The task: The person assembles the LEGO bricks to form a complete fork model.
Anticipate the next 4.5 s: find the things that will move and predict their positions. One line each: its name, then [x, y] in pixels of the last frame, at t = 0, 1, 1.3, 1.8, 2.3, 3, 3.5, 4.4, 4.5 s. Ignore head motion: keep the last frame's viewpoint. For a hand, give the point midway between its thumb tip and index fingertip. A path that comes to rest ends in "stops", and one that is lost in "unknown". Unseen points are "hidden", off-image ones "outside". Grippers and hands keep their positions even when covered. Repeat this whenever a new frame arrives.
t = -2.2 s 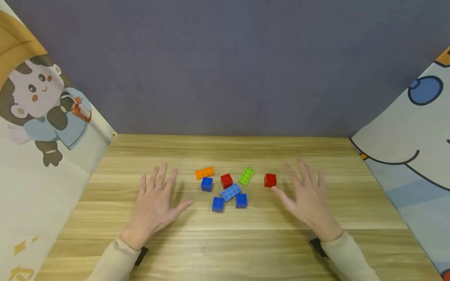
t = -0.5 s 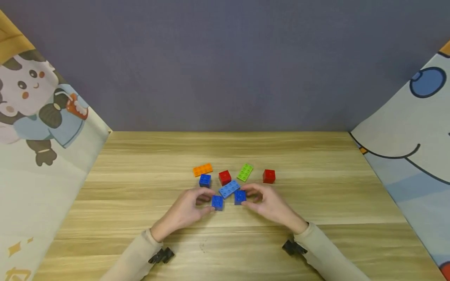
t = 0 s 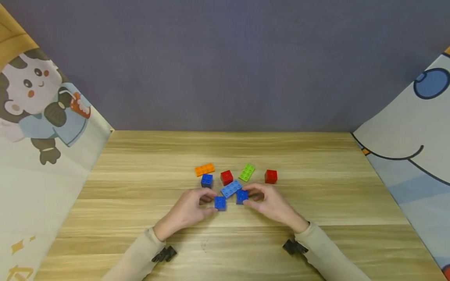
blue square brick: [242, 197] [236, 195] [233, 195] [229, 195] [226, 197] [224, 200] stops
right hand: [245, 198] [239, 195] [235, 195] [230, 197] [227, 198] [225, 201] stops

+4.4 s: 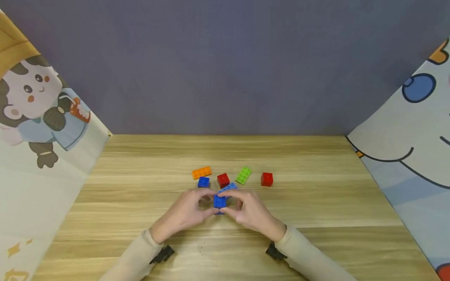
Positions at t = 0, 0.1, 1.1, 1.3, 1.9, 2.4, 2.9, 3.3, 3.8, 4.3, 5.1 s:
blue square brick: [219, 212] [219, 211] [219, 211] [217, 208] [200, 201] [185, 196] [182, 197] [180, 197] [177, 196] stops
blue square brick: [220, 202] [220, 202] [219, 202] [216, 199] [199, 192] [183, 188] [179, 188] [178, 188] [174, 187] stops
lime green flat brick: [243, 176] [243, 176] [243, 176] [243, 176] [243, 176] [243, 176] [243, 176] [243, 176] [243, 176] [243, 178] [245, 185]
left hand: [219, 205] [220, 204] [219, 204] [215, 202] [199, 195] [182, 190] [177, 191] [176, 190] [172, 190] stops
right hand: [220, 205] [220, 205] [224, 206] [227, 205] [237, 202] [240, 200] [246, 186] [249, 175] [248, 174] [246, 179] [250, 188]

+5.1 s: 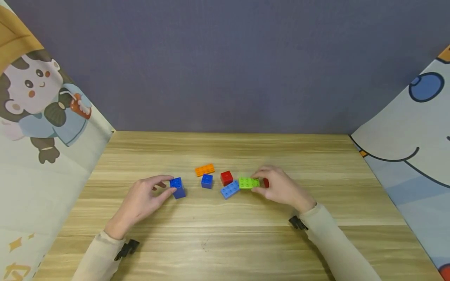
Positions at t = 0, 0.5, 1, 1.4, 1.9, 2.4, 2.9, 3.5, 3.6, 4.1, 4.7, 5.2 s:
lime green flat brick: [249, 183] [245, 193] [244, 206] [244, 210] stops
left hand: [175, 186] [171, 185] [172, 181] [178, 177] [189, 168] [199, 159] [204, 163] [204, 170] [203, 170] [202, 171] [206, 164] [208, 164]
right hand: [253, 186] [250, 197] [248, 211] stops

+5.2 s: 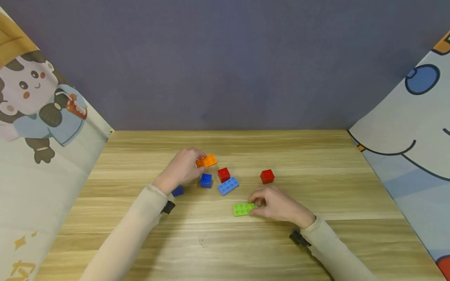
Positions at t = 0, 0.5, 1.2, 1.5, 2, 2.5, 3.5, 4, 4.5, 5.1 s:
orange flat brick: [206, 162] [207, 172] [213, 196] [215, 202] [215, 204] [215, 206] [218, 205] stops
left hand: [208, 164] [208, 175] [214, 200] [217, 206] [217, 208] [217, 210] [220, 209] [221, 209] [223, 209] [228, 208]

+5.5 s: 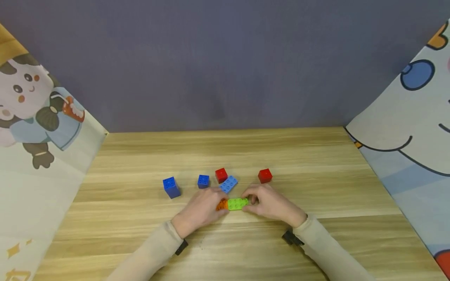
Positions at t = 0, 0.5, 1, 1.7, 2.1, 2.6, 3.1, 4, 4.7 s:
orange flat brick: [220, 205] [221, 206] [221, 206] [221, 206] [221, 206] [220, 206] [221, 206] [222, 206] [229, 194]
red square brick: [265, 176] [265, 176] [265, 176] [264, 177] [265, 176] [265, 177] [264, 178] [257, 190] [253, 185]
left hand: [230, 208] [230, 208] [230, 207] [230, 208] [230, 208] [230, 207] [230, 207] [232, 208] [237, 195]
right hand: [245, 207] [245, 207] [246, 203] [267, 173] [271, 175] [270, 176] [269, 178] [260, 190] [256, 187]

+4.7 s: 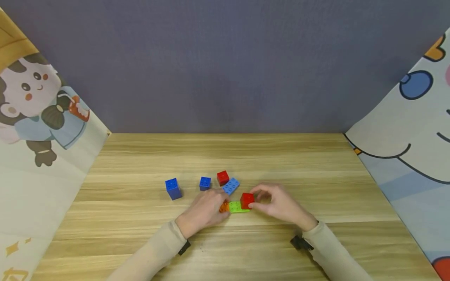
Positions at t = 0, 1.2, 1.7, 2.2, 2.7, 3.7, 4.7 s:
orange flat brick: [222, 208] [222, 208] [222, 207] [222, 208] [219, 208] [218, 215] [218, 216]
red square brick: [247, 201] [246, 203] [246, 204] [246, 204] [246, 210] stops
left hand: [231, 210] [231, 210] [232, 210] [231, 210] [225, 211] [219, 219] [219, 219]
right hand: [251, 203] [249, 208] [249, 207] [248, 207] [248, 198] [234, 184] [227, 185]

